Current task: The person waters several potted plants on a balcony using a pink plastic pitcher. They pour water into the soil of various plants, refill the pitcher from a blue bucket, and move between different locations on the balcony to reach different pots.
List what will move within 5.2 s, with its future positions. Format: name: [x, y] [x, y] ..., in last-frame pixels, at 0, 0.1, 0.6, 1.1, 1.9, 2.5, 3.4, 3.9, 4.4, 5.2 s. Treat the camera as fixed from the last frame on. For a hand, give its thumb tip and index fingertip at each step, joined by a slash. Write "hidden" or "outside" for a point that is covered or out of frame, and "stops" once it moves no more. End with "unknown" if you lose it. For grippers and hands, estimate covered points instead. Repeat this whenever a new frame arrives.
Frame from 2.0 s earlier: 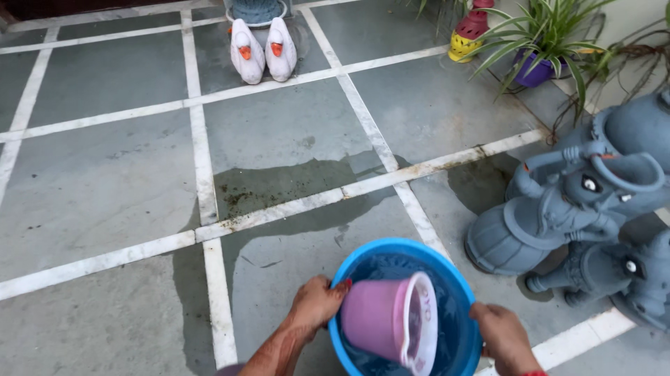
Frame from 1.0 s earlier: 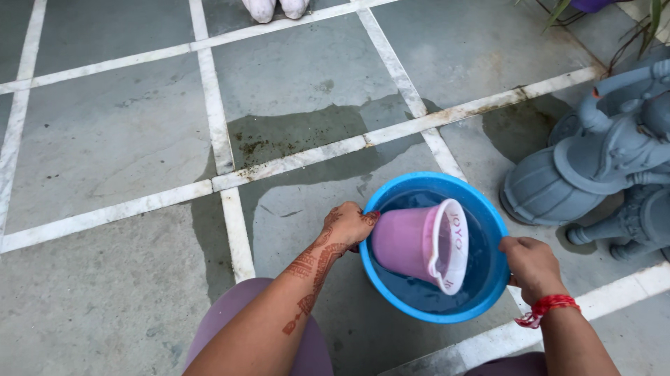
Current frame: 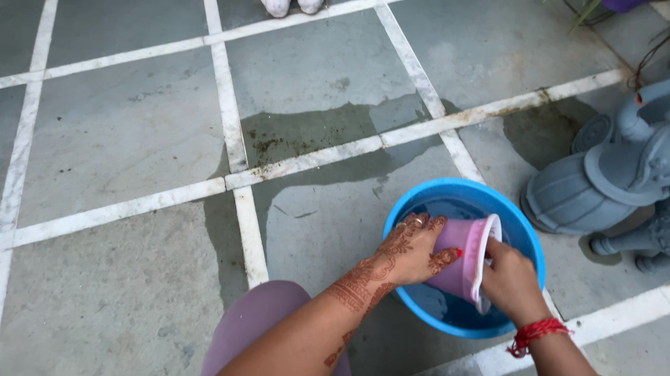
pink plastic pitcher: [463, 259] [464, 262] [464, 260] [468, 250] [466, 239] [467, 235] [469, 247] [464, 252] [463, 259] [468, 249]
left hand: [457, 254]/[442, 219] [459, 252]/[442, 221] [482, 271]/[466, 216] [452, 220]/[454, 203] [429, 203]/[428, 201] [425, 203]/[424, 202] [453, 228]/[431, 234] [424, 231]/[430, 204] [432, 223]/[446, 204] [422, 209]/[424, 185]
right hand: [472, 256]/[475, 245] [471, 257]/[473, 247] [469, 254]/[472, 239] [482, 232]/[494, 230] [506, 227]/[516, 219] [499, 254]/[495, 276] [521, 248]/[509, 265] [520, 231]/[526, 256] [497, 243]/[504, 240] [497, 257]/[506, 267]

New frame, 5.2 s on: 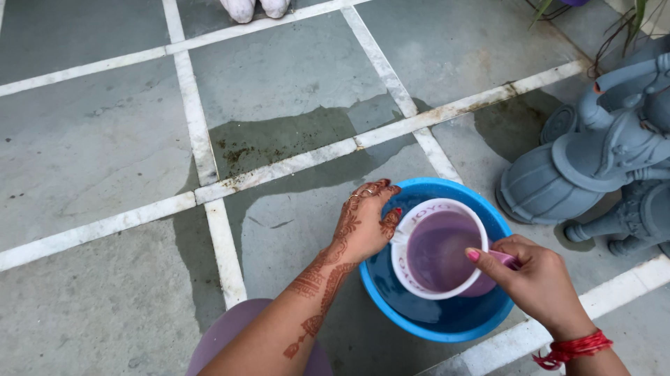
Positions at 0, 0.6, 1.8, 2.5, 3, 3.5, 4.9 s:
pink plastic pitcher: [444, 251] [436, 247] [421, 251] [422, 249] [423, 251] [431, 248] outside
left hand: [395, 212]/[396, 188] [386, 221]/[383, 195] [395, 228]/[375, 188] [394, 221]/[373, 186] [393, 212]/[372, 187] [386, 206]/[375, 190] unknown
right hand: [472, 257]/[482, 266] [453, 253]/[474, 255] [439, 252]/[456, 256] [452, 248]/[459, 258] [458, 248]/[459, 260] [473, 249]/[472, 260] outside

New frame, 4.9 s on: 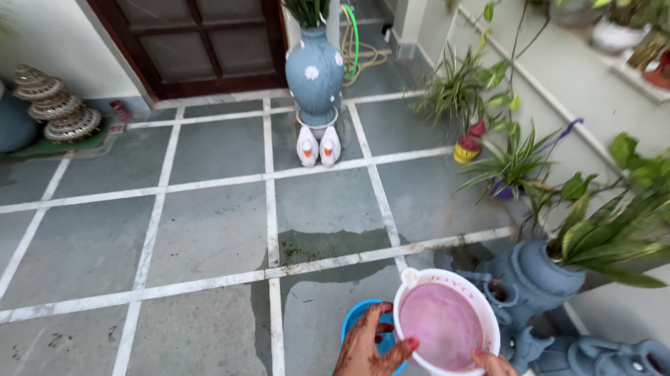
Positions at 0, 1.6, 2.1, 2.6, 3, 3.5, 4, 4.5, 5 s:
pink plastic pitcher: [445, 322] [450, 155] [460, 85] [460, 35] [461, 3] outside outside outside outside
left hand: [409, 338]/[390, 308] [328, 107]/[330, 110] [360, 45]/[361, 51] [378, 1]/[379, 3] outside outside outside outside outside
right hand: [472, 347]/[474, 346] [465, 168]/[459, 174] [462, 92]/[463, 102] [456, 35]/[461, 45] [464, 8]/[469, 15] outside outside outside outside

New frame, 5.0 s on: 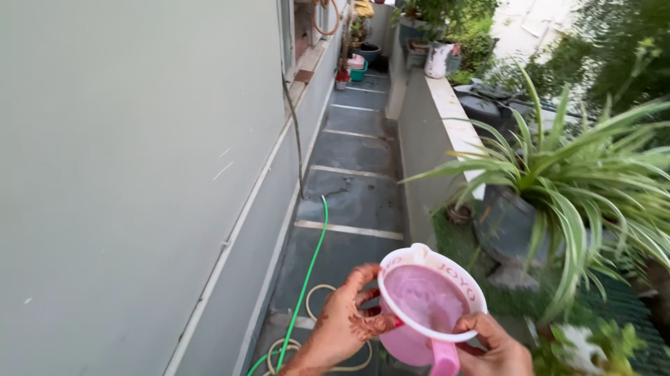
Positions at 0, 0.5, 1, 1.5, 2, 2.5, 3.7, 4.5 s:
pink plastic pitcher: [429, 305] [393, 210] [340, 151] [334, 119] [338, 88] [349, 68] [375, 43] [368, 29]
left hand: [394, 317]/[382, 282] [393, 236]/[388, 237] [322, 154]/[327, 164] [314, 117]/[318, 126] [319, 87]/[322, 96] [332, 67]/[336, 72] [362, 41]/[365, 43] [358, 27]/[361, 31]
right hand: [441, 344]/[457, 332] [395, 234]/[404, 226] [390, 163]/[397, 149] [405, 125]/[404, 125] [407, 102]/[407, 104] [399, 77]/[399, 80] [416, 49]/[415, 51] [393, 30]/[392, 31]

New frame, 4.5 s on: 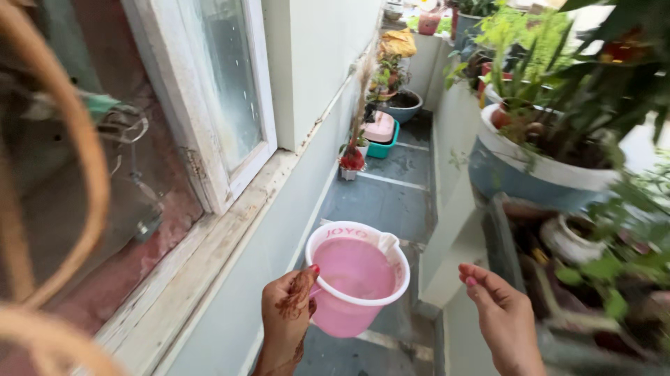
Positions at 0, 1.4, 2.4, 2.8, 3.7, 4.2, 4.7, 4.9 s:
pink plastic pitcher: [356, 276] [371, 99] [391, 65] [398, 58] [439, 43] [452, 31] [462, 21] [464, 20]
left hand: [313, 268]/[321, 285] [353, 95]/[355, 107] [378, 61]/[379, 68] [386, 54]/[388, 60] [427, 38]/[428, 43] [442, 25]/[443, 30] [453, 13]/[455, 19] [455, 12]/[457, 17]
right hand: [471, 280]/[463, 270] [420, 104]/[420, 103] [431, 87]/[432, 89] [438, 71]/[439, 73] [486, 42]/[486, 42] [498, 30]/[502, 29] [491, 23]/[492, 24] [491, 22]/[493, 23]

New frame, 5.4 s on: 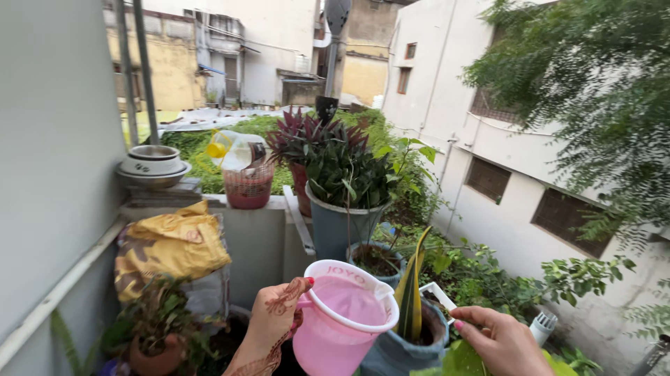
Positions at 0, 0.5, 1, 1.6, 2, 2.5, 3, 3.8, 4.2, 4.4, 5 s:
pink plastic pitcher: [343, 315] [323, 255] [327, 230] [338, 230] [337, 229] [336, 228] [340, 227] [340, 231] [346, 241] [350, 245] [364, 265]
left hand: [300, 279]/[315, 290] [293, 230]/[302, 241] [298, 209]/[308, 217] [322, 209]/[322, 220] [329, 208]/[325, 219] [333, 207]/[326, 217] [342, 207]/[332, 217] [323, 204]/[321, 220] [328, 213]/[327, 228] [334, 216]/[335, 230] [351, 233]/[356, 247]
right hand: [454, 322]/[456, 314] [410, 273]/[413, 270] [396, 235]/[397, 231] [394, 229]/[395, 227] [393, 231]/[394, 229] [392, 237]/[390, 233] [394, 234]/[396, 232] [450, 246]/[447, 246] [469, 277]/[467, 279] [454, 295]/[458, 295] [428, 369]/[441, 336]

